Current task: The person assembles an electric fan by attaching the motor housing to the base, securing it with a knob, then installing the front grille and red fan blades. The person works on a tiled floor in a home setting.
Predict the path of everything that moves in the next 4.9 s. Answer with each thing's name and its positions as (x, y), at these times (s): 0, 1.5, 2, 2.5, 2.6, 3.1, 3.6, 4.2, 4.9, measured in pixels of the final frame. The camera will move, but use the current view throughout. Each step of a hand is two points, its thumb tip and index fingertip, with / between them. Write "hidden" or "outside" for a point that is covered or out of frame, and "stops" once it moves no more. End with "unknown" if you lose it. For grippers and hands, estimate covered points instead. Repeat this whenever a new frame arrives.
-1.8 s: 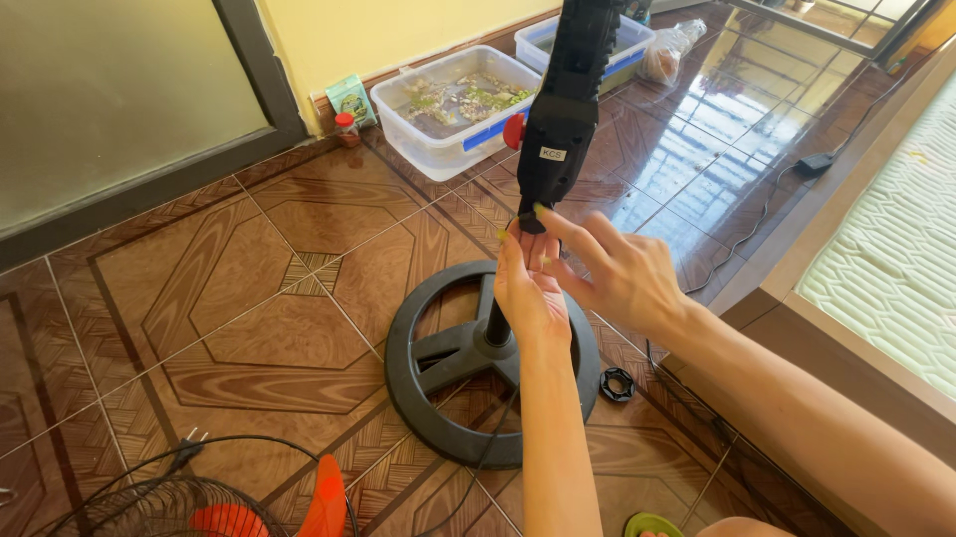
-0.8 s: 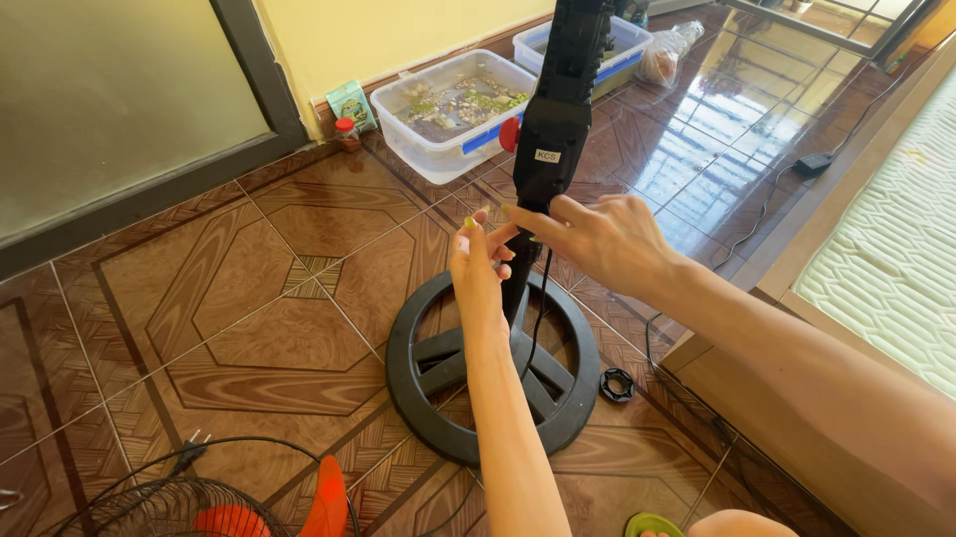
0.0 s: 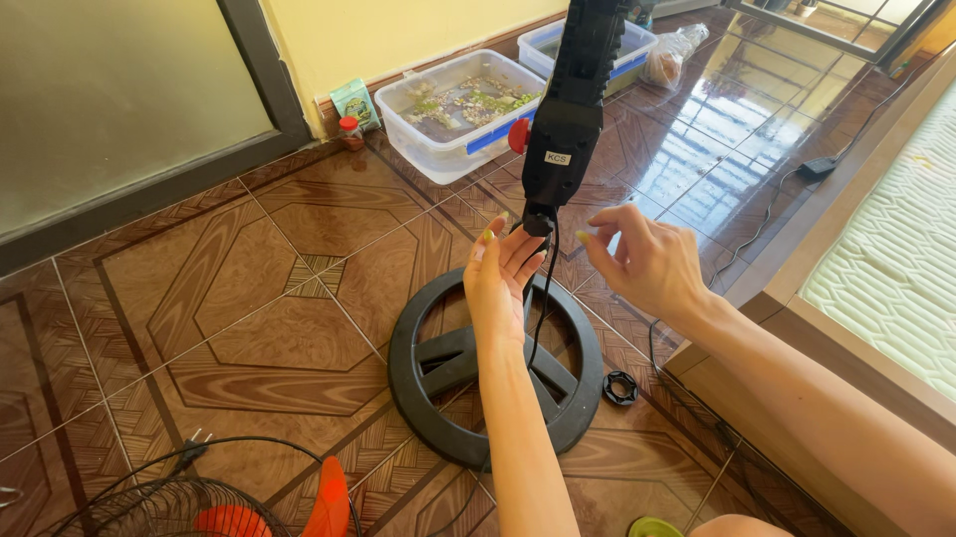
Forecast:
black pedestal fan body with motor housing: (554, 169) (553, 191) (524, 175) (539, 179) stops
left hand: (489, 235)/(502, 217) (552, 217)/(528, 216) (557, 208)/(534, 216) (546, 250)/(523, 222) (536, 259)/(513, 229) (555, 230)/(534, 218) (559, 245)/(533, 237) (541, 276)/(547, 250) (555, 235)/(538, 234)
right hand: (589, 240)/(602, 218) (545, 123)/(519, 78) (524, 96)/(541, 73) (536, 106)/(551, 86) (531, 105)/(548, 90) (526, 109)/(540, 91) (538, 109)/(551, 86) (532, 115)/(542, 85) (537, 114)/(538, 74)

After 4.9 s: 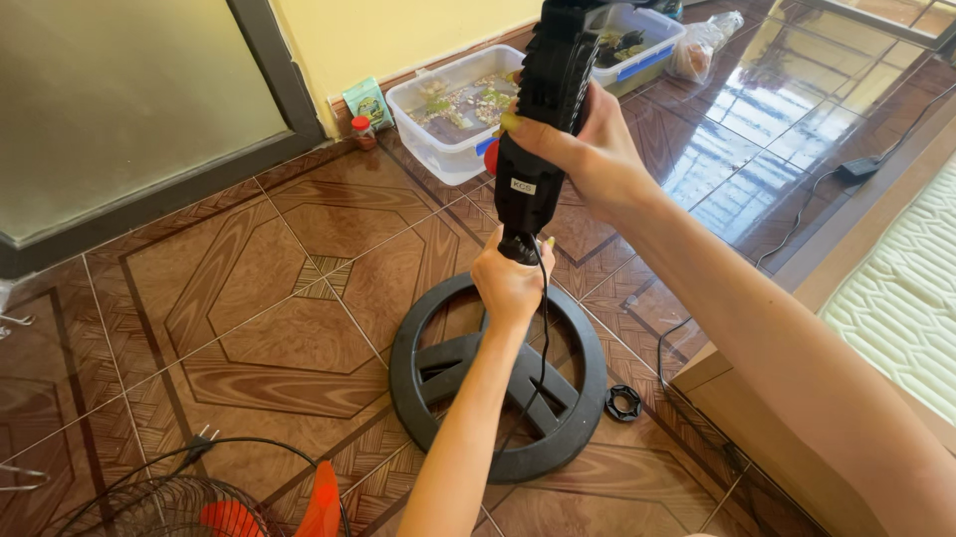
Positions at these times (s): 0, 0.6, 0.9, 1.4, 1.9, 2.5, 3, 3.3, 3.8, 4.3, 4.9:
left hand: (549, 245)/(532, 243) (566, 244)/(519, 238) (543, 246)/(517, 239) (536, 277)/(540, 249) (539, 238)/(514, 234) (549, 268)/(531, 234) (547, 244)/(530, 236) (546, 253)/(534, 240) (522, 265)/(502, 226) (491, 227)/(508, 263) (521, 257)/(495, 246)

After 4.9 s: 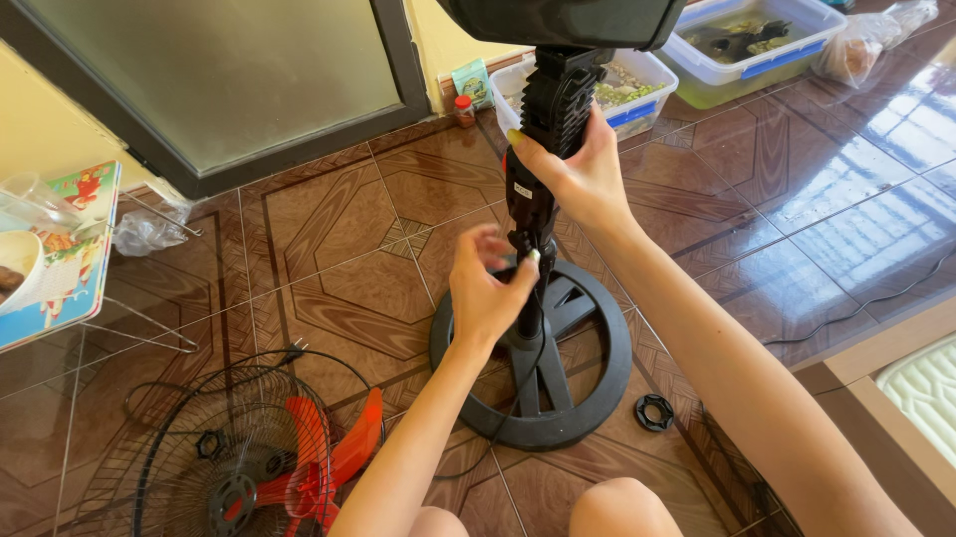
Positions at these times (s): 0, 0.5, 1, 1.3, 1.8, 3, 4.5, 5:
left hand: (527, 253)/(508, 239) (525, 239)/(509, 242) (506, 248)/(506, 237) (546, 257)/(540, 229) (562, 229)/(551, 221) (571, 229)/(549, 226) (529, 238)/(524, 260) (544, 249)/(518, 258)
right hand: (517, 141)/(540, 111) (515, 143)/(538, 117) (517, 144)/(535, 110) (510, 160)/(526, 116) (519, 157)/(510, 117) (523, 147)/(540, 105) (519, 149)/(537, 124) (519, 146)/(540, 121)

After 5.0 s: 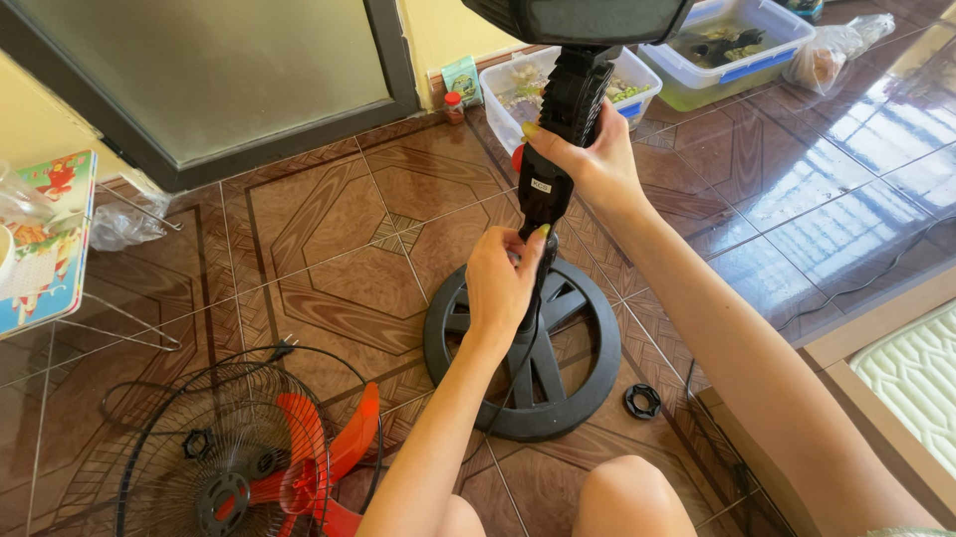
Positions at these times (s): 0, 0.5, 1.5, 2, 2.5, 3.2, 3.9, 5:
black power cord with plug: (535, 334) (535, 334) (535, 334) (535, 334) (535, 334) (549, 336) (614, 315) (605, 312)
left hand: (549, 241)/(522, 250) (543, 230)/(525, 245) (549, 245)/(520, 241) (542, 247)/(522, 236) (546, 244)/(519, 241) (542, 237)/(528, 246) (512, 212)/(540, 252) (509, 221)/(538, 245)
right hand: (531, 135)/(550, 111) (532, 135)/(551, 112) (535, 135)/(553, 103) (534, 135)/(553, 106) (531, 136)/(554, 113) (542, 269)/(557, 259) (590, 251)/(592, 239) (585, 252)/(585, 240)

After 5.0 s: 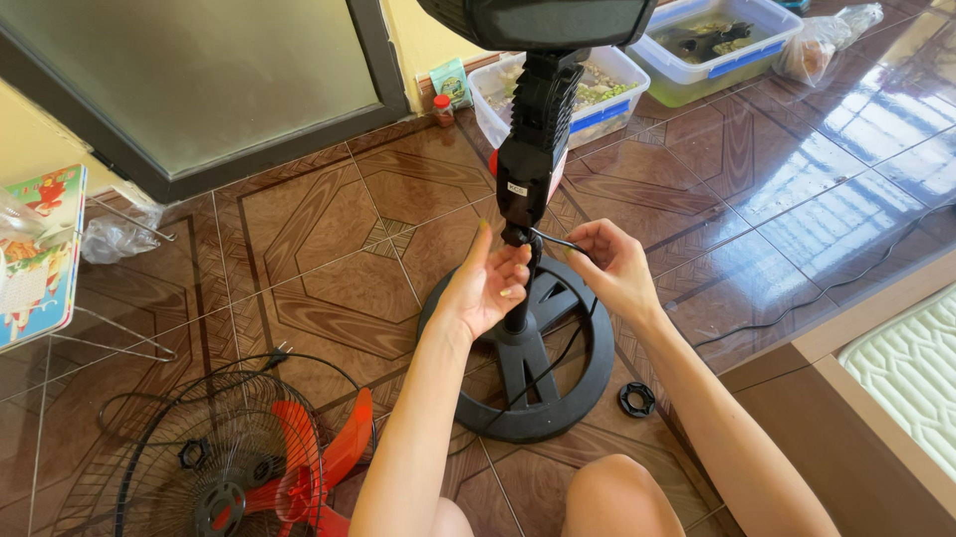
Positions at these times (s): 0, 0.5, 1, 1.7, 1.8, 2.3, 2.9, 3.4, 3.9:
black power cord with plug: (589, 313) (584, 309) (571, 321) stops
left hand: (495, 225)/(525, 248) (503, 227)/(525, 244) (507, 235)/(513, 244) (530, 244)/(498, 233) (529, 232)/(513, 250) (537, 241)/(512, 245) (533, 242)/(511, 235) (541, 245)/(518, 257) (526, 236)/(518, 254)
right hand: (572, 254)/(571, 242) (581, 246)/(567, 252) (555, 245)/(558, 244) (566, 233)/(557, 242) stops

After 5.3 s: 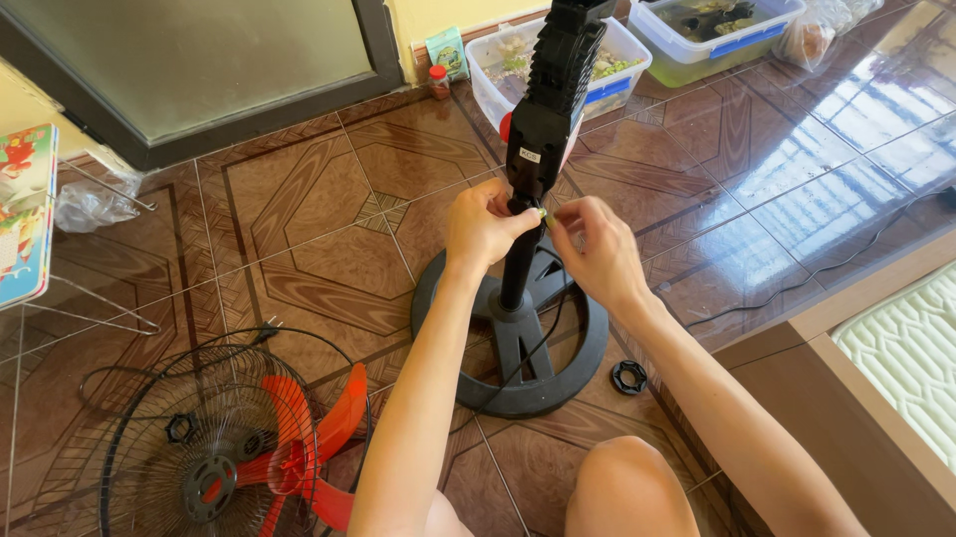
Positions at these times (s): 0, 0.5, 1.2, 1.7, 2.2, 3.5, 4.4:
black pedestal fan body with motor housing: (530, 164) (528, 162) (513, 161) (517, 162) (509, 171) (518, 157) (522, 168)
black power cord with plug: (563, 298) (521, 308) stops
left hand: (539, 216)/(511, 219) (526, 229)/(515, 187) (513, 217)/(509, 192) (520, 220)/(504, 212) (513, 219)/(507, 200) (514, 218)/(502, 203) (520, 225)/(505, 213)
right hand: (556, 224)/(566, 211) (528, 227)/(529, 218) (515, 215)/(509, 203) (514, 219)/(523, 215) (510, 216)/(508, 203) (518, 220)/(519, 212) (516, 228)/(516, 217)

